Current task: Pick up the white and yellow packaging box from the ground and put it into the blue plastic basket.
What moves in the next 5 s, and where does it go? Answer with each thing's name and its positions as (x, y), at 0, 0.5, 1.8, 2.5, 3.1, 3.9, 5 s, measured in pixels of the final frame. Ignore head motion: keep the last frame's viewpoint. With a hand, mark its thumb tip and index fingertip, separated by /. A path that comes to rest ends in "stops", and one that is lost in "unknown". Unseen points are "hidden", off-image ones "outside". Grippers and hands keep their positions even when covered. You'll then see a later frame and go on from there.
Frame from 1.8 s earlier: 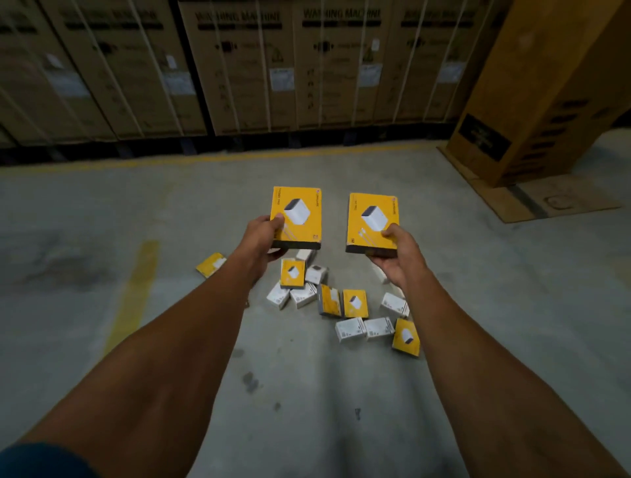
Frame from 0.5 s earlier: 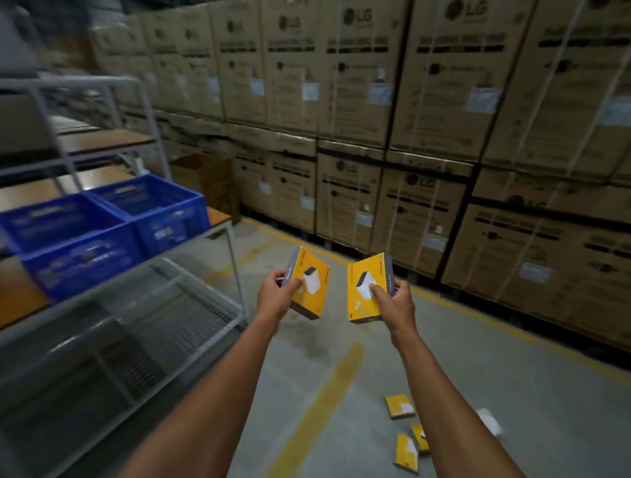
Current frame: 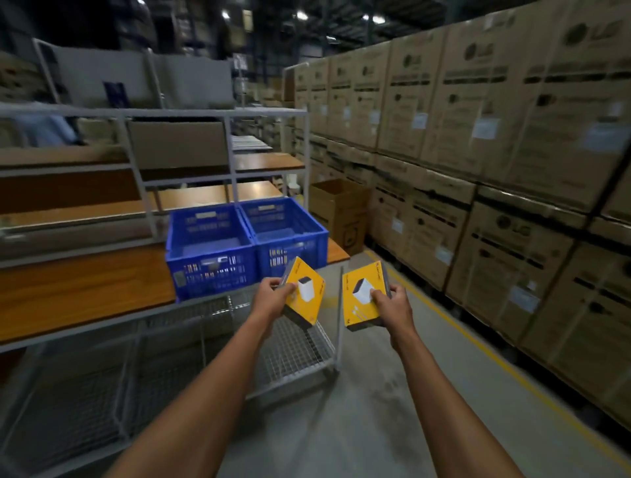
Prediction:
yellow charger box: (304, 292) (279, 232) (286, 235) (286, 235) hidden hidden hidden
yellow charger box: (365, 295) (320, 223) (297, 235) (297, 235) hidden hidden hidden
left hand: (294, 285)/(285, 284) (270, 226)/(261, 228) (282, 217)/(283, 225) (353, 260)/(352, 266) outside unknown
right hand: (372, 292)/(382, 288) (325, 216)/(332, 213) (313, 215)/(313, 220) (380, 266)/(376, 267) outside unknown

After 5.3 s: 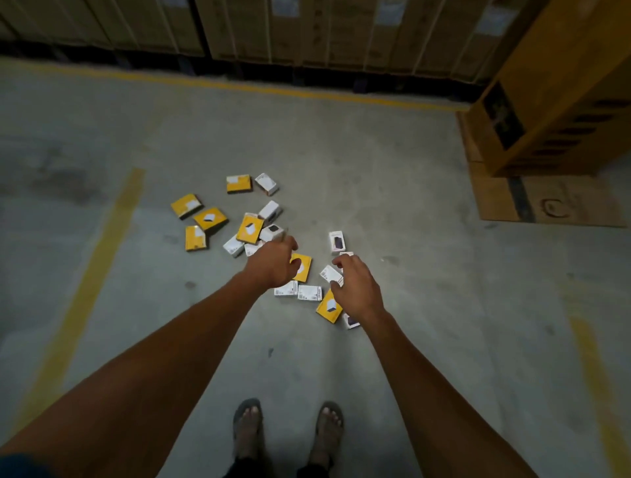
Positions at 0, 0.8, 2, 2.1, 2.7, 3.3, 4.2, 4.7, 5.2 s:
white Halley power bank box: (286, 289) (286, 289) (274, 252) (268, 240) outside hidden hidden hidden hidden
white Halley power bank box: (310, 293) (310, 293) (307, 262) (305, 249) (168, 52) hidden hidden outside hidden
left hand: (300, 261)/(293, 249) (287, 296)/(282, 277) (272, 257)/(260, 248) (262, 243)/(256, 236) outside unknown
right hand: (335, 282)/(335, 264) (307, 298)/(312, 280) (310, 253)/(306, 259) (315, 239)/(308, 243) (212, 1)/(140, 43) unknown

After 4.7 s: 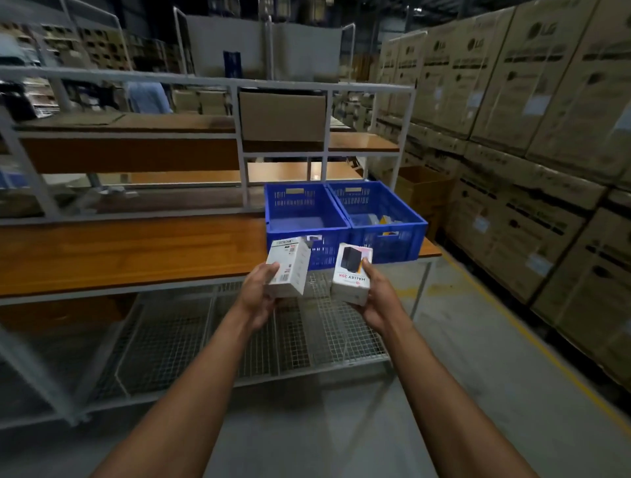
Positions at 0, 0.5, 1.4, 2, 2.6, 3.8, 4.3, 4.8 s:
white Halley power bank box: (288, 266) (292, 195) (315, 228) hidden hidden hidden hidden hidden
white Halley power bank box: (352, 273) (334, 202) (331, 227) hidden hidden hidden hidden hidden
left hand: (279, 266)/(283, 267) (291, 194)/(275, 186) (314, 211)/(305, 218) (328, 213)/(329, 216) (436, 361)/(440, 363) unknown
right hand: (359, 262)/(349, 267) (333, 194)/(352, 189) (327, 213)/(334, 216) (344, 220)/(344, 219) (461, 410)/(468, 405) unknown

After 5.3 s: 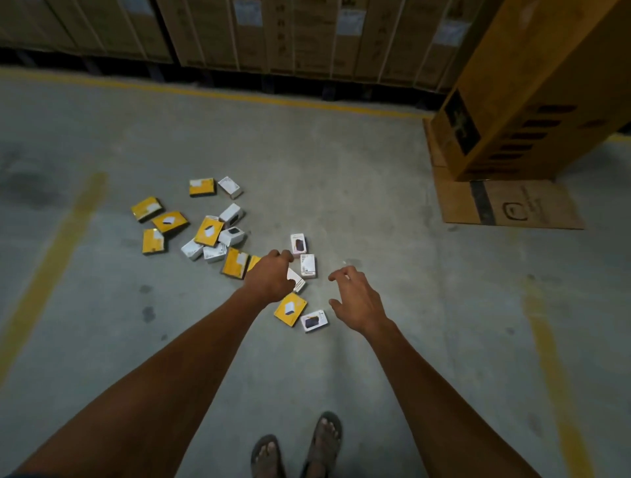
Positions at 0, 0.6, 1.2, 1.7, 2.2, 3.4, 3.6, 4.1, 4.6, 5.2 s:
yellow charger box: (290, 309) (290, 309) (293, 308) (292, 307) (282, 282) outside outside outside outside outside
white and orange 65W box: (314, 320) (314, 320) (309, 324) (310, 313) (324, 289) outside outside outside outside outside
left hand: (292, 283)/(291, 259) (294, 314)/(289, 293) (296, 330)/(284, 306) (299, 322)/(282, 304) (283, 295)/(285, 297) unknown
right hand: (330, 298)/(331, 277) (324, 319)/(323, 300) (311, 336)/(310, 311) (309, 328)/(316, 310) (325, 292)/(319, 294) outside unknown

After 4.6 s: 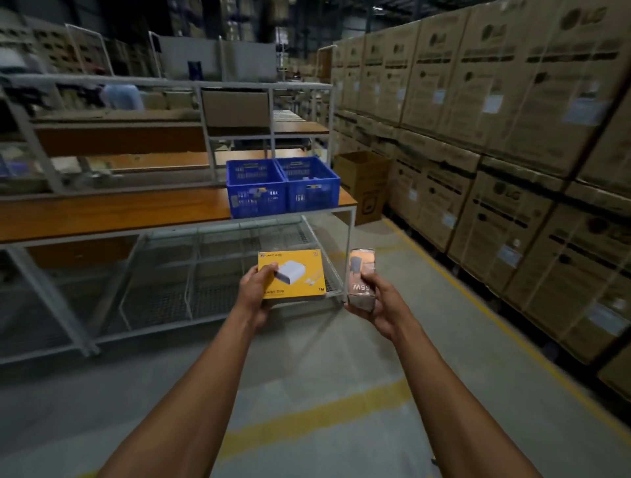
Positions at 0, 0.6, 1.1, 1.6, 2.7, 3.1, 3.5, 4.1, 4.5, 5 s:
yellow charger box: (292, 274) (264, 211) (248, 180) (242, 163) (295, 174) (297, 176) (297, 176) hidden hidden hidden
white and orange 65W box: (362, 280) (306, 201) (285, 174) (270, 169) (273, 183) (273, 183) (273, 183) (273, 183) hidden hidden
left hand: (278, 267)/(279, 269) (256, 200)/(252, 209) (242, 172)/(238, 176) (240, 156)/(234, 160) (296, 156)/(291, 160) (289, 158)/(292, 164) (311, 178)/(309, 184) (334, 244)/(331, 248) (333, 286)/(329, 293) (316, 412)/(319, 419)
right hand: (357, 276)/(353, 278) (302, 195)/(305, 203) (280, 165)/(288, 172) (271, 159)/(278, 164) (313, 171)/(314, 172) (310, 170)/(310, 171) (323, 181)/(323, 180) (354, 257)/(354, 256) (358, 324)/(358, 319) outside

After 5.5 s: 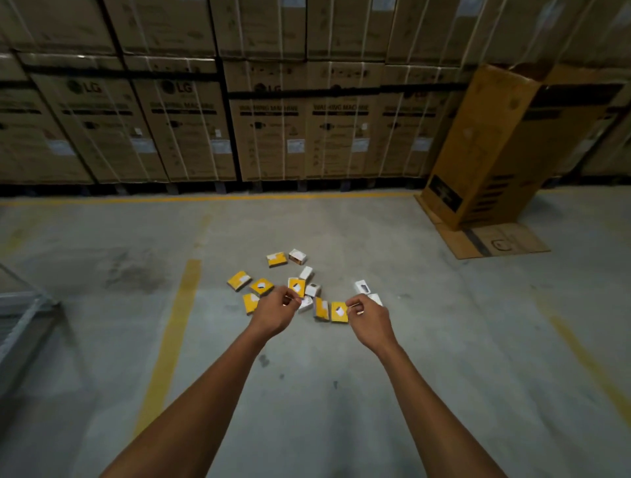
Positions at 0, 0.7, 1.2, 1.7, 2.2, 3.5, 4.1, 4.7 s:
white power bank box: (368, 314) (368, 314) (368, 314) (368, 314) (368, 314) (368, 307) (391, 247) (410, 153)
white and orange 65W box: (375, 300) (375, 300) (375, 300) (375, 300) (375, 300) (377, 302) (399, 248) (421, 157)
left hand: (298, 301)/(298, 302) (379, 266)/(381, 265) (410, 222)/(408, 223) (405, 226)/(401, 226) (385, 269)/(381, 266) (376, 310)/(358, 301) (382, 239)/(384, 245) (420, 145)/(406, 151)
right hand: (356, 311)/(348, 308) (435, 267)/(427, 266) (452, 224)/(447, 223) (434, 221)/(430, 222) (402, 265)/(400, 263) (377, 310)/(377, 294) (408, 235)/(396, 247) (424, 144)/(408, 160)

